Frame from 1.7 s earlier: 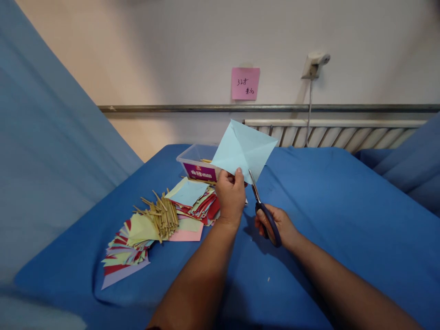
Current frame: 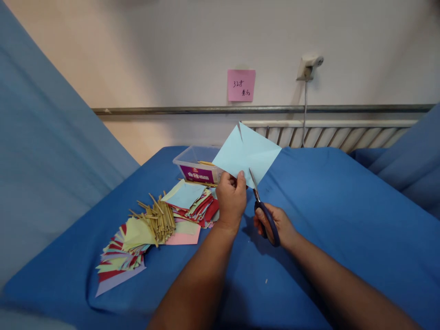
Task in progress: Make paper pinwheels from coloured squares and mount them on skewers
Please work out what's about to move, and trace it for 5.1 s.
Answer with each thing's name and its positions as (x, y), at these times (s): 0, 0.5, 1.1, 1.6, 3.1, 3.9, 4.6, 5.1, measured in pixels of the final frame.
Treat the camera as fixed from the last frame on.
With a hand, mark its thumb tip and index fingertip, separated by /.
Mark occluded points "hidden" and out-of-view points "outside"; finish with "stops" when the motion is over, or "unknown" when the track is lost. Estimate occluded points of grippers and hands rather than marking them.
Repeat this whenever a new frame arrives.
light blue paper square: (246, 155) (246, 157) (237, 161) (238, 160) (239, 161) (238, 159) (237, 160) (231, 161)
scissors with dark blue handles: (259, 204) (259, 204) (256, 210) (256, 210) (258, 210) (257, 210) (257, 210) (253, 220)
left hand: (243, 173)/(240, 178) (243, 173)/(240, 177) (232, 168)/(232, 165) (232, 169)/(232, 165) (232, 169)/(231, 166) (232, 169)/(231, 165) (233, 169)/(230, 165) (226, 168)/(223, 165)
right hand: (254, 209)/(256, 220) (254, 210)/(256, 219) (249, 217)/(255, 226) (249, 217)/(255, 225) (251, 217)/(256, 225) (251, 216)/(257, 225) (249, 216)/(257, 227) (249, 231)/(257, 236)

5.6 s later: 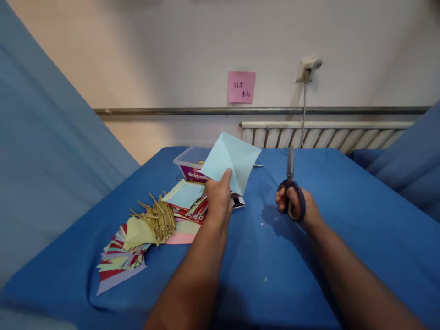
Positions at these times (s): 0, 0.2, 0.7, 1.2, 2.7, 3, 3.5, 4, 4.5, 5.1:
light blue paper square: (232, 162) (257, 177) (264, 177) (266, 173) (226, 165) (228, 156) (229, 156) (224, 157) stops
scissors with dark blue handles: (290, 182) (298, 175) (297, 180) (297, 182) (260, 210) (260, 209) (259, 211) (257, 213) stops
left hand: (232, 169)/(226, 164) (252, 181)/(247, 177) (251, 174)/(251, 174) (265, 181)/(261, 178) (229, 167)/(225, 166) (228, 166)/(225, 163) (227, 166)/(221, 163) stops
right hand: (286, 190)/(280, 198) (298, 178)/(287, 186) (279, 188)/(289, 195) (277, 188)/(284, 193) (255, 215)/(258, 225) (255, 215)/(257, 224) (253, 216)/(256, 226) (249, 220)/(255, 229) stops

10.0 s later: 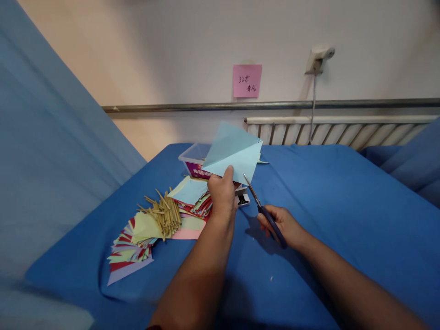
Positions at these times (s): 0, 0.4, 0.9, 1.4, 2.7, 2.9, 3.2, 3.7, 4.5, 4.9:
light blue paper square: (234, 153) (234, 153) (235, 154) (237, 154) (241, 154) (242, 154) (243, 154) (244, 154) stops
left hand: (233, 166)/(229, 165) (234, 166)/(230, 165) (235, 166)/(231, 166) (237, 166)/(233, 167) (240, 166)/(237, 168) (242, 167)/(238, 168) (243, 167)/(240, 170) (243, 168)/(241, 170) (245, 168)/(242, 171) (246, 168)/(245, 171)

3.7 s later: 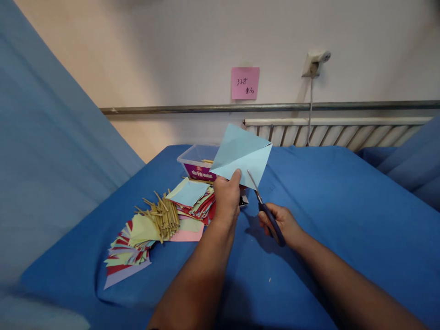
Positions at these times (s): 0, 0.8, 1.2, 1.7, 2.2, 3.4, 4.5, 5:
light blue paper square: (242, 156) (243, 157) (245, 156) (246, 156) (247, 158) (245, 158) (227, 163) (259, 172)
scissors with dark blue handles: (262, 205) (263, 205) (263, 205) (264, 204) (264, 204) (265, 203) (239, 234) (251, 231)
left hand: (242, 169)/(239, 172) (244, 170)/(241, 172) (245, 170)/(243, 172) (245, 170)/(243, 172) (246, 170)/(244, 173) (244, 172)/(242, 172) (233, 165)/(230, 165) (254, 179)/(250, 173)
right hand: (256, 214)/(262, 222) (256, 213)/(262, 222) (257, 213)/(261, 221) (257, 211)/(262, 220) (257, 211)/(262, 220) (257, 210)/(264, 219) (243, 233)/(243, 226) (256, 216)/(250, 206)

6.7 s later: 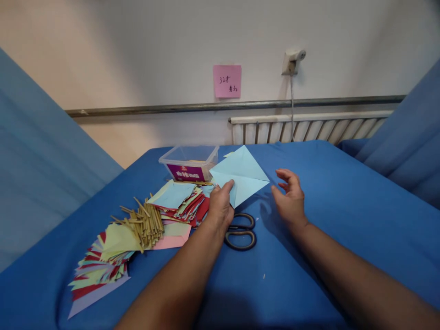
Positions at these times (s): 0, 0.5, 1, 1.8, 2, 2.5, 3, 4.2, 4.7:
light blue paper square: (239, 176) (243, 175) (248, 177) (246, 174) (249, 175) (249, 178) (250, 178) (249, 179) (260, 192)
left hand: (236, 180)/(231, 176) (243, 182)/(240, 177) (246, 182)/(243, 180) (242, 181)/(239, 178) (249, 183)/(245, 181) (252, 186)/(250, 183) (254, 186)/(251, 185) (258, 190)/(249, 185) (259, 199)/(254, 188)
right hand: (272, 186)/(274, 175) (254, 199)/(252, 197) (257, 196)/(257, 199) (256, 197)/(255, 199) (257, 196)/(257, 200) (261, 191)/(264, 197) (262, 190)/(265, 198) (258, 193)/(261, 199) (266, 192)/(274, 166)

